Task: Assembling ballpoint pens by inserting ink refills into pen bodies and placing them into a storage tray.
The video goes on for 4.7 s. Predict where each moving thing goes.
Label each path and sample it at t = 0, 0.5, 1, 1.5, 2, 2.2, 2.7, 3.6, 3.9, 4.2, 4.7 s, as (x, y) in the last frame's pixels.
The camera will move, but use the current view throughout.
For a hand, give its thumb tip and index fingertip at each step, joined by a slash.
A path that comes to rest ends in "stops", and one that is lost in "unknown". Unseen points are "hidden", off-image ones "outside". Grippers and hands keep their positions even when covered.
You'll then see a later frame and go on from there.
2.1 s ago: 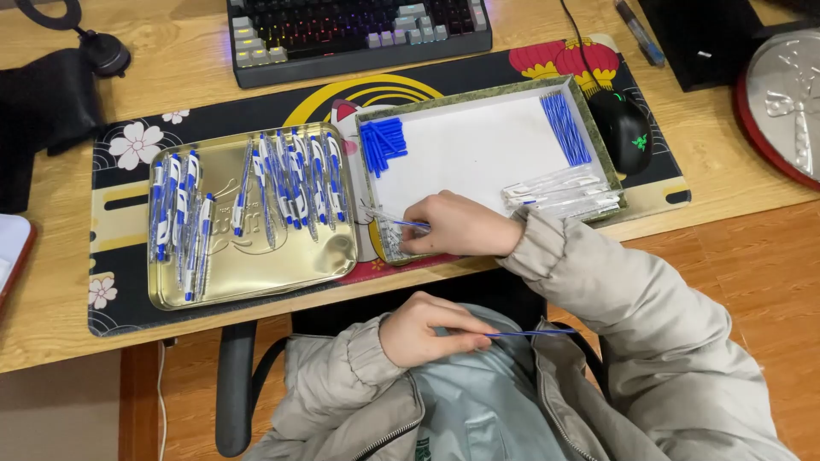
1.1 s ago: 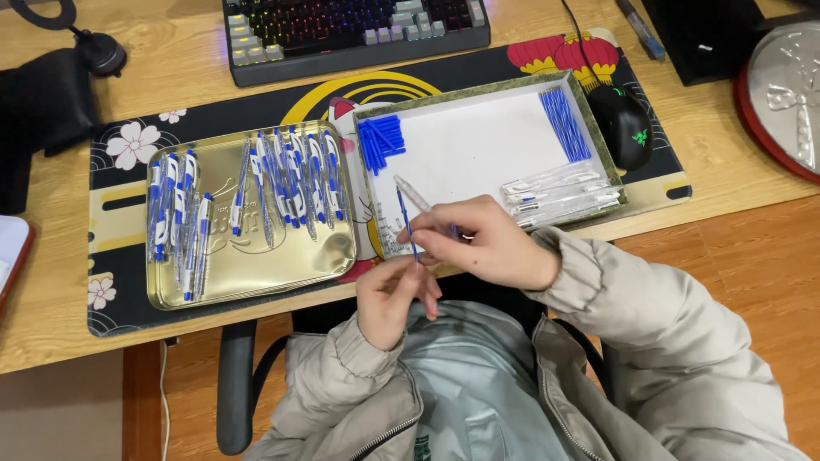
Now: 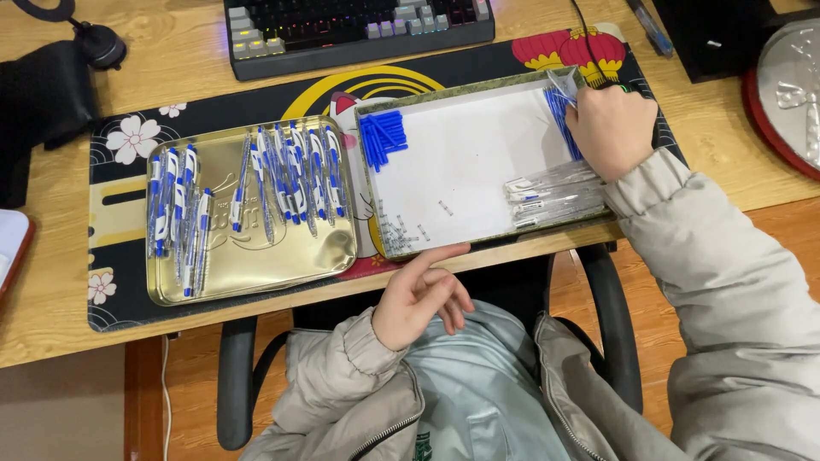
clear pen barrel: (562, 90) (566, 96) (552, 130) (550, 175) stops
thin blue ink refill: (568, 101) (577, 114) (577, 138) (588, 166) (589, 174) (589, 175) (595, 161) (567, 156) (629, 97) (658, 90) (661, 96)
clear pen with white clip: (263, 192) (263, 192) (263, 192) (263, 192) (263, 192) (263, 192) (263, 192) (259, 203) (261, 207) (242, 208) (297, 213)
left hand: (454, 281)/(470, 248) (457, 282)/(472, 251) (459, 283)/(474, 252) (460, 284)/(475, 252) (422, 271)/(434, 237) (376, 255)/(379, 215) (261, 224)/(249, 191) (275, 220)/(266, 200) (264, 222)/(251, 201) (244, 217)/(223, 184) (308, 221)/(293, 205)
right hand: (570, 102)/(596, 124) (567, 110)/(587, 138) (571, 151)/(558, 115) (577, 182)/(570, 179) (579, 187)/(565, 177) (580, 190)/(563, 180) (587, 172)/(579, 165) (554, 167)/(556, 159) (623, 105)/(609, 100) (655, 93)/(654, 72) (619, 115)/(639, 79)

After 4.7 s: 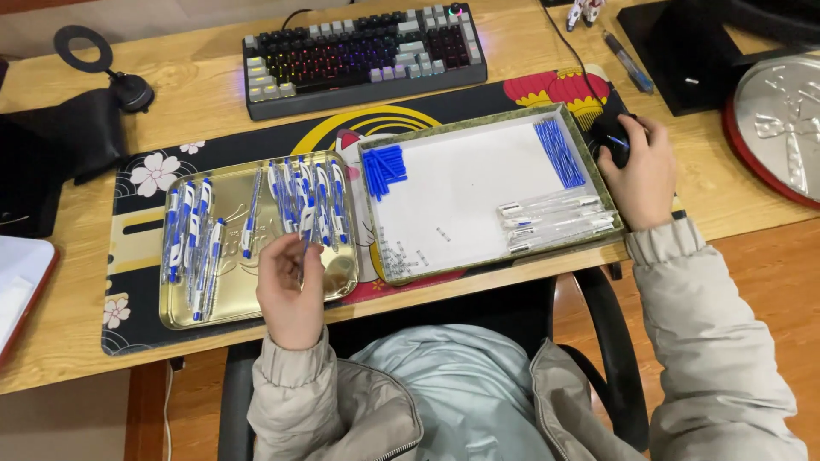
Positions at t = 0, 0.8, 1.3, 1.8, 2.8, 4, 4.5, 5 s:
thin blue ink refill: (644, 132) (643, 149) (672, 168) (544, 238) (461, 312) (464, 308) (484, 311) (536, 225)
clear pen with white clip: (305, 243) (360, 248) (381, 278) (405, 289) (413, 286) (426, 322) (427, 317) (444, 313)
blue plastic pen plunger: hidden hidden hidden hidden hidden (429, 331) (454, 311) (470, 223)
black computer mouse: (614, 138) (608, 148) (579, 162) stops
left hand: (315, 250)/(301, 235) (361, 258)/(357, 242) (382, 279)/(381, 265) (412, 287)/(409, 271) (417, 287)/(406, 277) (437, 321)/(430, 307) (444, 318)/(436, 301) (447, 320)/(452, 303)
right hand: (607, 150)/(623, 117) (634, 136)/(626, 117) (706, 146)/(661, 139) (539, 246)/(509, 211) (429, 299)/(413, 286) (449, 310)/(435, 310) (441, 316)/(435, 301) (476, 220)/(475, 218)

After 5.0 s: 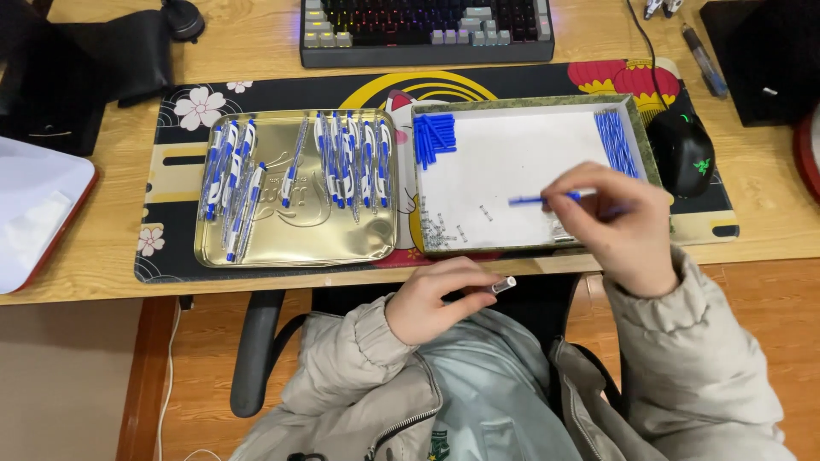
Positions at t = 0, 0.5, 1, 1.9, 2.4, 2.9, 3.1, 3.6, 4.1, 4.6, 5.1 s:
thin blue ink refill: (612, 211) (450, 110) (423, 128) (440, 152) (554, 226) (607, 172) (765, 124) (624, 168) (629, 184) (630, 189) (581, 235)
clear pen with white clip: (493, 288) (496, 290) (497, 289) (450, 271) (462, 224) (530, 165) (663, 95) (594, 155) (594, 201) (592, 198) (593, 191)
blue plastic pen plunger: (538, 200) (472, 153) (428, 123) hidden hidden hidden hidden hidden hidden hidden hidden
thin blue ink refill: hidden hidden hidden hidden (456, 223) (480, 247) (489, 241) (484, 234) (482, 230) (483, 227) (507, 237)
small metal spring: hidden hidden hidden hidden hidden hidden (502, 214) (494, 208) (492, 204) (493, 201) (522, 207)
left hand: (493, 295)/(502, 279) (495, 299)/(505, 282) (493, 297)/(504, 281) (450, 263)/(454, 229) (408, 232)/(401, 225) (472, 273)/(473, 274) (475, 276)/(475, 274) (470, 272)/(468, 274) (470, 268)/(466, 272) (471, 266)/(470, 270) (488, 277)/(491, 273)
right hand: (546, 198)/(545, 195) (462, 124)/(461, 113) (434, 133)/(431, 117) (431, 153)/(420, 144) (493, 232)/(474, 213) (522, 180)/(518, 169) (665, 111)/(639, 86) (616, 172)/(592, 158) (612, 202)/(608, 202) (614, 203)/(607, 202) (551, 244)/(520, 218)

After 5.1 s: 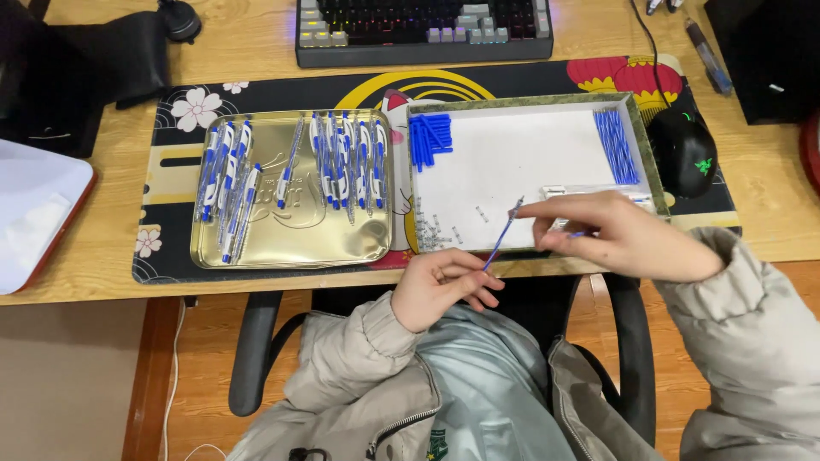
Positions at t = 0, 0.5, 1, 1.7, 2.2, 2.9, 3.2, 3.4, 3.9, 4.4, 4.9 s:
thin blue ink refill: (577, 236) (504, 195) (473, 193) (507, 222) (542, 168) (597, 144) (606, 141) (606, 153) (600, 148) (641, 171) (719, 173)
thin blue ink refill: (502, 237) (543, 314) (545, 326) (443, 217) (522, 138) (602, 129) (594, 146) (588, 133) (603, 123) hidden hidden
small metal spring: (518, 207) (480, 214) hidden hidden hidden hidden hidden hidden hidden hidden hidden
clear pen with white clip: (246, 211) (246, 211) (246, 211) (246, 211) (246, 211) (246, 211) (246, 211) (246, 211) (246, 211) (268, 191) (260, 220)
left hand: (484, 278)/(487, 274) (508, 344)/(515, 340) (509, 346)/(516, 344) (463, 263)/(470, 258) (475, 269)/(483, 245) (464, 264)/(476, 247) (461, 256)/(471, 242) (428, 239)/(434, 216) (314, 189)/(307, 169) (303, 199)/(287, 194) (264, 193)/(250, 179)
right hand: (546, 245)/(516, 218) (487, 204)/(491, 215) (482, 196)/(487, 200) (473, 218)/(457, 236) (538, 174)/(547, 172) (617, 144)/(634, 177) (610, 144)/(641, 157) (603, 156)/(616, 160) (597, 153)/(606, 176) (623, 171)/(612, 170) (699, 159)/(651, 176)

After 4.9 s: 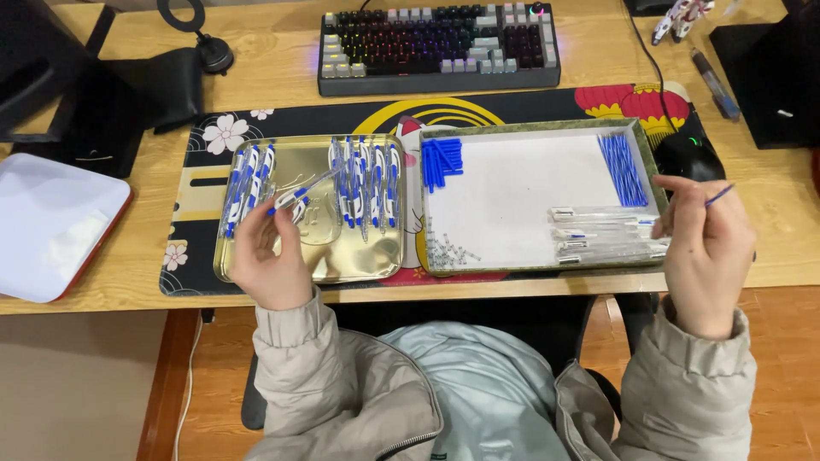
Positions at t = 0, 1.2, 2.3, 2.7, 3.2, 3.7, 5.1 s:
thin blue ink refill: (717, 196) (518, 306) (574, 266) (570, 302) (573, 189) (438, 129) (494, 291)
clear pen with white clip: (307, 187) (458, 262) (478, 299) (505, 313) (503, 339) (499, 331) (459, 307)
blue plastic pen plunger: hidden hidden (479, 286) (520, 302) (513, 214) hidden hidden
left hand: (284, 212)/(271, 199) (435, 261)/(433, 239) (483, 305)/(477, 288) (499, 320)/(503, 307) (503, 338)/(514, 326) (498, 334)/(510, 320) (459, 300)/(456, 264)
right hand: (697, 183)/(652, 198) (485, 285)/(465, 272) (547, 259)/(508, 248) (519, 301)/(513, 298) (526, 204)/(525, 196) (449, 145)/(457, 148) (485, 301)/(466, 301)

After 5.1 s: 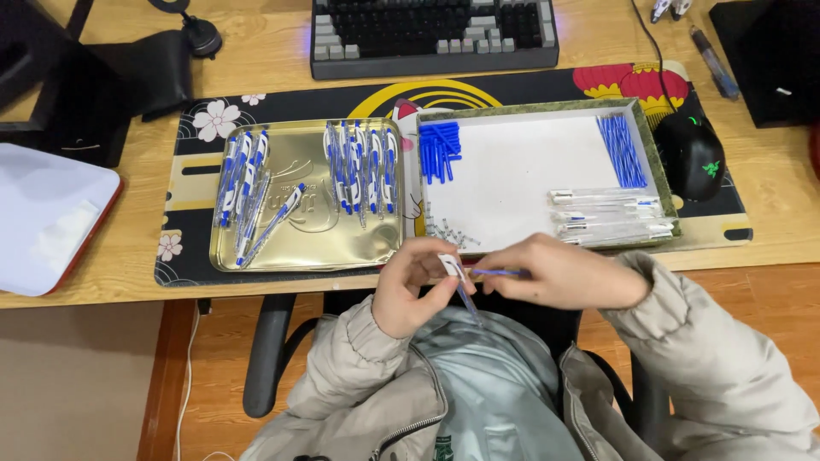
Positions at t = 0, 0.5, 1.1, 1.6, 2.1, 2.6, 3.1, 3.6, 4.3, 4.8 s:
thin blue ink refill: (497, 273) (589, 218) (784, 127) (629, 179) (618, 189) (622, 186) (592, 227) (492, 196) (482, 243) (610, 145)
clear pen with white clip: (463, 288) (526, 240) (709, 108) (599, 196) (595, 197) stops
thin blue ink refill: hidden (518, 242) (529, 277) (526, 280) (535, 281) (538, 277) (525, 259) (556, 328) (448, 223) (605, 147)
small metal spring: hidden hidden (550, 261) (542, 266) (554, 269) (557, 262) (544, 238) (469, 217) hidden hidden
left hand: (461, 282)/(458, 246) (474, 266)/(483, 257) (505, 302)/(516, 297) (505, 305)/(515, 298) (503, 307)/(514, 301) (507, 305)/(519, 299) (501, 290)/(514, 288) (519, 332)/(528, 327) (460, 256)/(477, 254) (468, 264)/(498, 258)
right hand: (488, 283)/(469, 283) (533, 245)/(526, 225) (706, 122)/(676, 99) (621, 199)/(620, 197) (608, 208)/(611, 203) (611, 202)/(612, 197) (557, 233)/(524, 212) (476, 214)/(472, 213) (452, 238)/(438, 238) (615, 150)/(645, 178)

